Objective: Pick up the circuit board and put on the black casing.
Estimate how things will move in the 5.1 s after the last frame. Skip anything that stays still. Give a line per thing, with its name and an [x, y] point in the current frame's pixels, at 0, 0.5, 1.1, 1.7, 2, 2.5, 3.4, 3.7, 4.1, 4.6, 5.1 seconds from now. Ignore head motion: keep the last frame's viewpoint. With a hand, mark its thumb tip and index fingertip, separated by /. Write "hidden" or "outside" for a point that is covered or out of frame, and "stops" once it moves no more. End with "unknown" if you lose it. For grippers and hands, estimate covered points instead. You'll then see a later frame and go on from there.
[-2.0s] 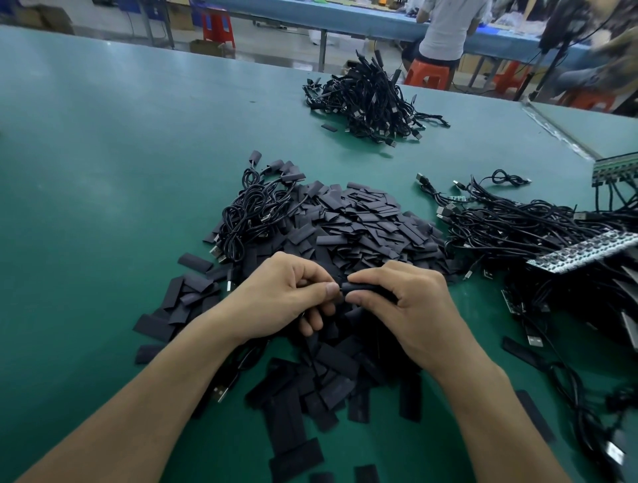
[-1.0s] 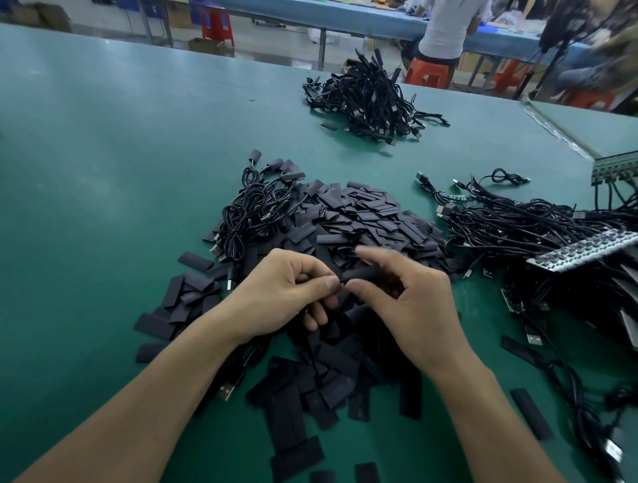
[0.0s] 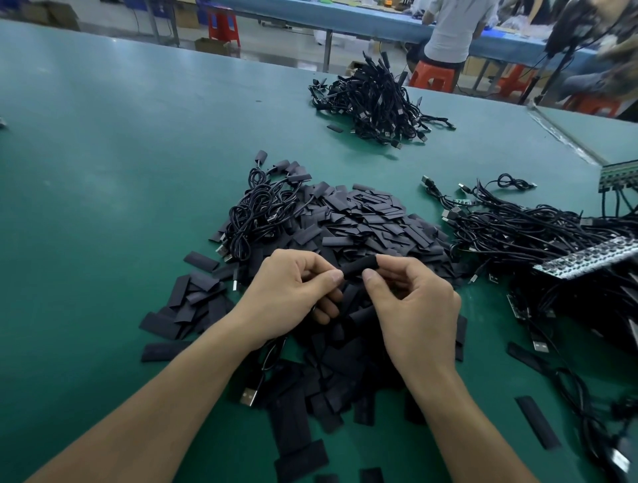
small circuit board with black USB cable: [269, 354] [251, 259] hidden hidden hidden hidden hidden hidden hidden hidden hidden
black sleeve casing: [358, 266] [303, 153] hidden hidden hidden hidden hidden hidden hidden hidden hidden
circuit board panel with black cables: [588, 257] [588, 257] [588, 257] [608, 254] [603, 247] [602, 115] [486, 195] [455, 195] [419, 199] [479, 206] [551, 177]
left hand: [338, 275]/[337, 287] [283, 168]/[286, 181] [312, 223]/[317, 219] [329, 256]/[328, 252] [328, 255]/[327, 253] [327, 258]/[326, 253] [407, 279]/[416, 202] [393, 248]/[405, 227] [387, 218]/[400, 225] [423, 274]/[447, 252] [351, 192]/[381, 209]
right hand: [364, 270]/[370, 255] [377, 267]/[371, 280] [377, 262]/[373, 279] [565, 255]/[526, 270] [558, 256]/[527, 266] [562, 136]/[528, 151] [434, 202]/[406, 239] [411, 189]/[386, 238] [416, 223]/[423, 221] [537, 209]/[528, 190] outside

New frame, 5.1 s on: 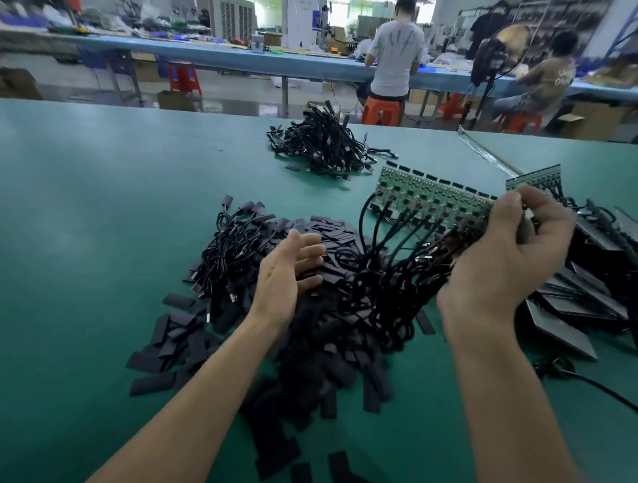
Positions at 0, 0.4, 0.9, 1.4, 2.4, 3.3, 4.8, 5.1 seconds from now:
circuit board panel with black cables: [439, 202] [378, 245] [347, 277] [345, 271] [333, 277] [379, 292] [414, 305] [414, 305]
small circuit board with black USB cable: hidden hidden hidden hidden hidden [231, 219] [314, 278] [313, 277]
left hand: [295, 229]/[323, 240] [334, 244]/[347, 255] [332, 282]/[336, 274] [334, 271]/[332, 274] [331, 269]/[329, 266] [215, 194]/[220, 202] [313, 289]/[314, 274] [311, 287]/[307, 276]
right hand: [513, 196]/[522, 191] [425, 221]/[424, 220] [358, 254]/[350, 244] [330, 275]/[330, 276] [334, 260]/[333, 263] [394, 262]/[389, 269] [320, 295]/[317, 284] [313, 308]/[312, 285]

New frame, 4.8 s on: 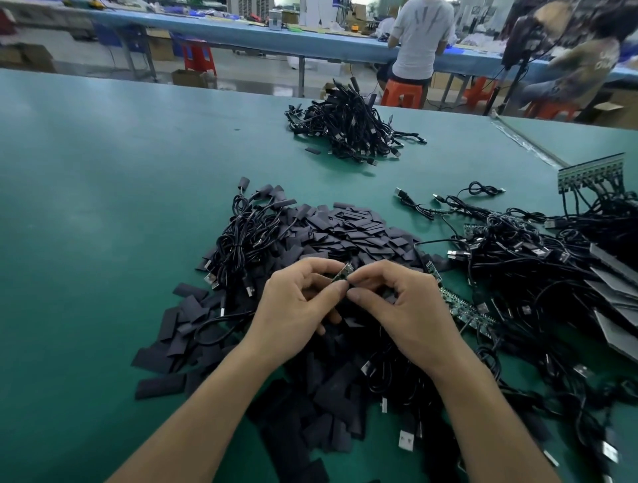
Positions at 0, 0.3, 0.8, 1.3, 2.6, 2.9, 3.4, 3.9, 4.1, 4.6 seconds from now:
small circuit board with black USB cable: [342, 273] [341, 272] [338, 275] [338, 280] [340, 288] [337, 280] [333, 287] [338, 291] [336, 293] [336, 283]
black sleeve casing: [367, 290] [362, 294] [362, 278] [362, 283] [361, 292] [359, 284] [353, 290] [357, 293] [358, 295] [353, 276]
left hand: [341, 285]/[343, 269] [339, 283]/[335, 271] [325, 278]/[333, 272] [325, 279]/[334, 276] [334, 290]/[337, 282] [330, 286]/[333, 289] [325, 289]/[335, 291] [329, 292]/[337, 293] [332, 295]/[340, 297] [334, 283]/[339, 289]
right hand: [349, 293]/[347, 281] [341, 308]/[341, 282] [361, 285]/[360, 265] [359, 289]/[352, 269] [351, 297]/[346, 278] [355, 292]/[352, 271] [352, 293]/[348, 277] [349, 296]/[347, 281] [344, 300]/[342, 282] [357, 277]/[366, 262]

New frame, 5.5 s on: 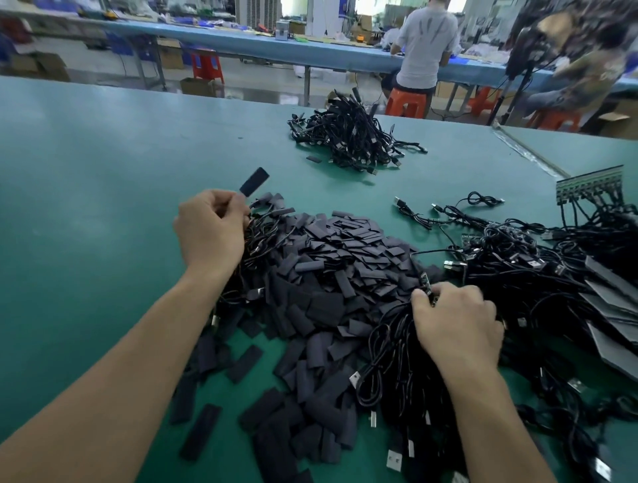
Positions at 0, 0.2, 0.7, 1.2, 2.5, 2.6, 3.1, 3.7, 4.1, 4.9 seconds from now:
circuit board panel with black cables: [428, 288] [425, 285] [395, 265] [475, 322] [484, 336] stops
small circuit board with black USB cable: [239, 197] [250, 218] [218, 269] stops
small circuit board with black USB cable: hidden hidden [369, 244] [328, 177] [328, 266] [328, 265] [328, 263] [323, 259] [344, 275] [342, 273]
black sleeve casing: hidden hidden hidden hidden hidden hidden [375, 268] [368, 280] [363, 291] [368, 289]
left hand: [240, 196]/[247, 203] [263, 214]/[248, 198] [379, 252]/[386, 257] [345, 188]/[349, 202] [325, 275]/[330, 275] [326, 273]/[325, 274] [320, 271]/[324, 266] [316, 265]/[320, 257] [344, 286]/[345, 298] [327, 275]/[338, 261]
right hand: [417, 288]/[431, 288] [425, 290]/[424, 290] [388, 258]/[380, 251] [406, 254]/[413, 297] [351, 298]/[365, 255] [352, 294]/[361, 259] [379, 277]/[372, 255] [366, 288]/[363, 278] [349, 302]/[350, 281] [353, 299]/[357, 275]

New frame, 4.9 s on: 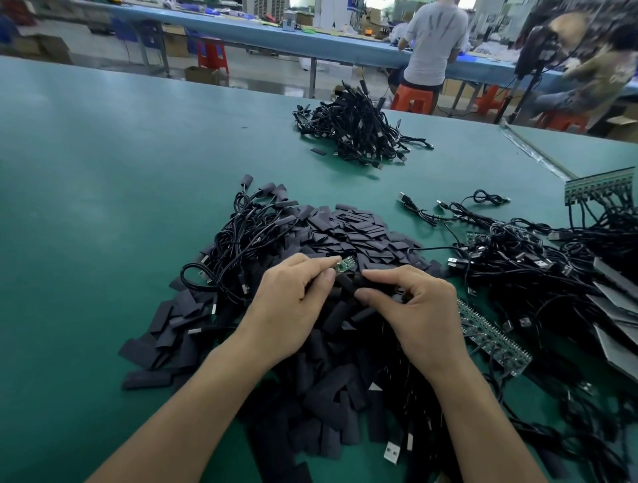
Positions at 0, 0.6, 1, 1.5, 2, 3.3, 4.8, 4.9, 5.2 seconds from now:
small circuit board with black USB cable: [345, 266] [340, 283] [339, 285] [340, 286] [337, 293] [337, 291] [331, 294] stops
black sleeve casing: [371, 284] [370, 288] [369, 289] [369, 289] [367, 295] [363, 290] [350, 286] [348, 281] [343, 284]
left hand: [329, 268]/[341, 254] [325, 275]/[346, 277] [324, 278]/[342, 282] [326, 278]/[343, 283] [324, 285]/[336, 297] [329, 286]/[328, 300] [327, 293]/[335, 303] [324, 291]/[332, 300] [324, 289]/[331, 302]
right hand: [355, 293]/[360, 269] [355, 299]/[361, 279] [352, 300]/[358, 277] [354, 298]/[359, 281] [351, 308]/[351, 284] [351, 302]/[355, 273] [346, 296]/[355, 266] [358, 284]/[369, 262] [348, 297]/[354, 265]

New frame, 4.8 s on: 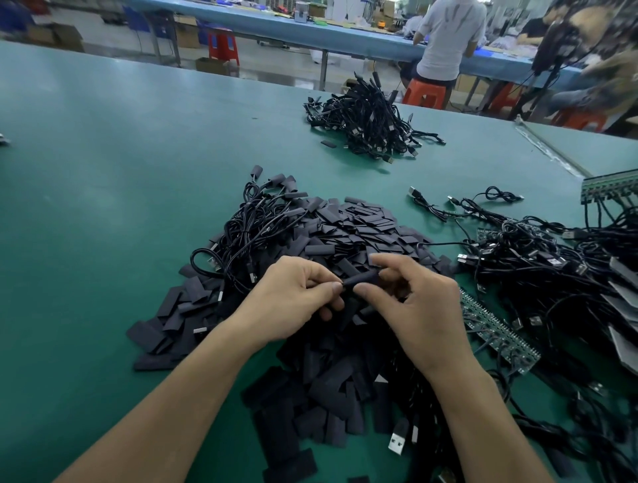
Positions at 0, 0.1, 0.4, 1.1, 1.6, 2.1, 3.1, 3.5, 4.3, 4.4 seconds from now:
circuit board panel with black cables: [497, 334] [497, 334] [497, 334] [497, 334] [550, 351] [475, 282] [443, 292] [442, 296] [422, 278] [421, 278]
small circuit board with black USB cable: [342, 285] [339, 281] [338, 283] [276, 188] [271, 230] [273, 249] stops
black sleeve casing: [361, 278] [358, 273] [353, 276] [292, 181] hidden hidden hidden hidden hidden hidden
small circuit board with black USB cable: hidden hidden hidden hidden hidden hidden [394, 269] [391, 267] [382, 263] [381, 262]
left hand: [337, 285]/[344, 294] [334, 282]/[342, 292] [334, 280]/[340, 293] [271, 194]/[281, 201] [271, 194]/[265, 178] [415, 315]/[417, 297] [398, 273]/[396, 281] [393, 270]/[393, 278] [392, 272]/[384, 278] [392, 271]/[385, 279]
right hand: [356, 287]/[366, 258] [369, 276]/[381, 254] [358, 289]/[365, 257] [436, 279]/[444, 263] [450, 293]/[457, 284] [441, 280]/[449, 271] [396, 278]/[386, 279] [397, 276]/[387, 279] [395, 260]/[383, 267] [392, 260]/[378, 268]

